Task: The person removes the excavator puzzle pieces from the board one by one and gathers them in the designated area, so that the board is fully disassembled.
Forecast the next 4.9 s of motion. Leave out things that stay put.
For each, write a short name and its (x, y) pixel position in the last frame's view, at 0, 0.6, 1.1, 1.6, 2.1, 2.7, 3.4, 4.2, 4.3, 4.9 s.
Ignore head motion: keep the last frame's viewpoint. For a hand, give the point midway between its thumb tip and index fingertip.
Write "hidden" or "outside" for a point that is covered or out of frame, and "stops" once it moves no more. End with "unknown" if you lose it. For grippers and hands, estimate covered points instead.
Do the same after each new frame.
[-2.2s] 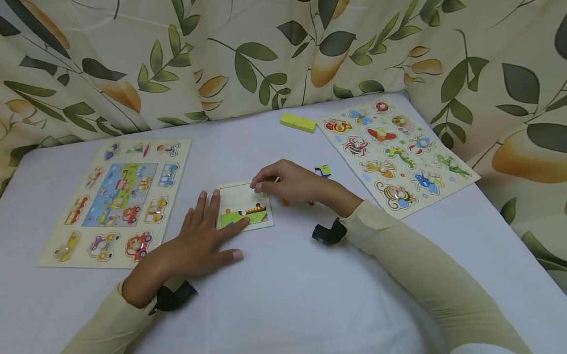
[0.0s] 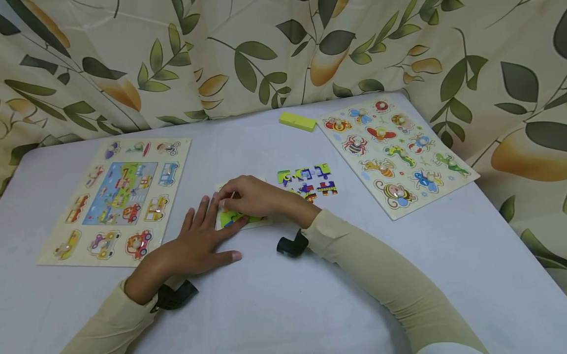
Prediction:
green corner puzzle piece with blue patch: (228, 217) (226, 219) (224, 219) (229, 214) (239, 209) (251, 206) (264, 207) (285, 207) (287, 209) (295, 213)
right hand: (230, 204) (229, 210) (231, 216) (233, 207) (242, 201) (257, 197) (270, 199) (290, 200) (292, 201) (299, 206)

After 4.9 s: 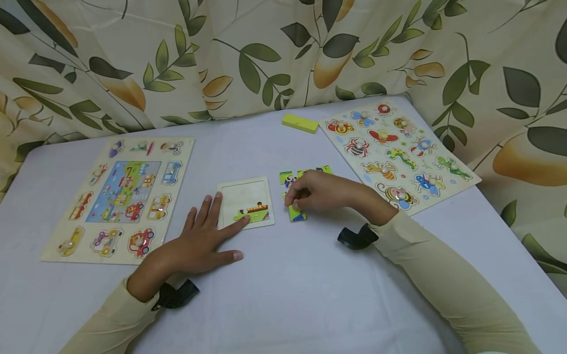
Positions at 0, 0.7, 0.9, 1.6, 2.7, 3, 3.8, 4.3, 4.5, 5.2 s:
right hand: (301, 207) (302, 212) (303, 211) (301, 203) (293, 194) (286, 192) (265, 199) (255, 204) stops

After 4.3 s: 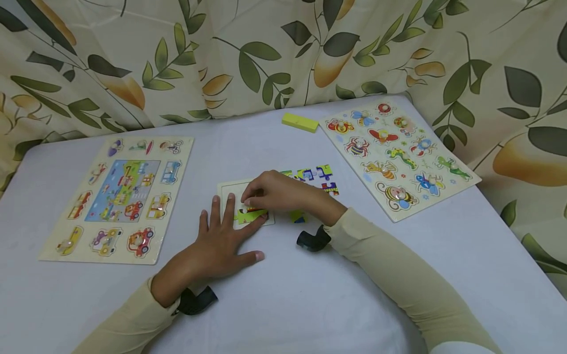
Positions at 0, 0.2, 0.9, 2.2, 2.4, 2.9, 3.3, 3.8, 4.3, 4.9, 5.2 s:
green edge puzzle piece with excavator track: (246, 215) (246, 215) (246, 215) (244, 216) (245, 214) (255, 207) (268, 203) (284, 202) (297, 205) (313, 211) (318, 213)
right hand: (255, 204) (254, 205) (253, 208) (250, 208) (250, 206) (260, 200) (273, 195) (289, 195) (302, 198) (319, 203) (323, 207)

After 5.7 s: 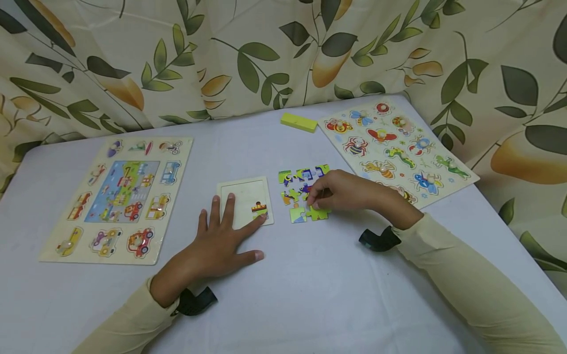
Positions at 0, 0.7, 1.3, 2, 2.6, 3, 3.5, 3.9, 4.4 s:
right hand: (322, 207) (324, 205) (321, 197) (302, 194) (277, 197) (269, 200) (266, 201) stops

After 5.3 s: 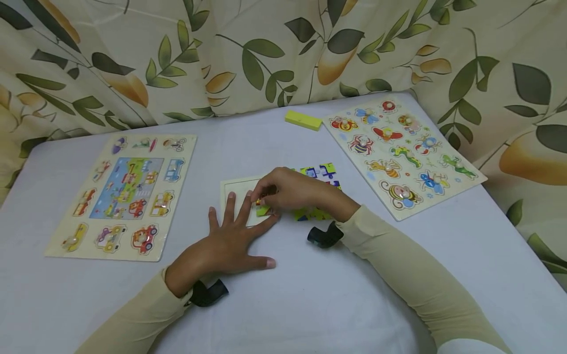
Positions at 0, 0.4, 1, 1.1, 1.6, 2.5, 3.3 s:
green corner puzzle piece with orange track: (263, 208) (269, 201) (294, 196) (297, 196) (311, 199) (341, 207) hidden
right hand: (268, 204) (274, 194) (300, 190) (305, 189) (319, 191) (346, 197) unknown

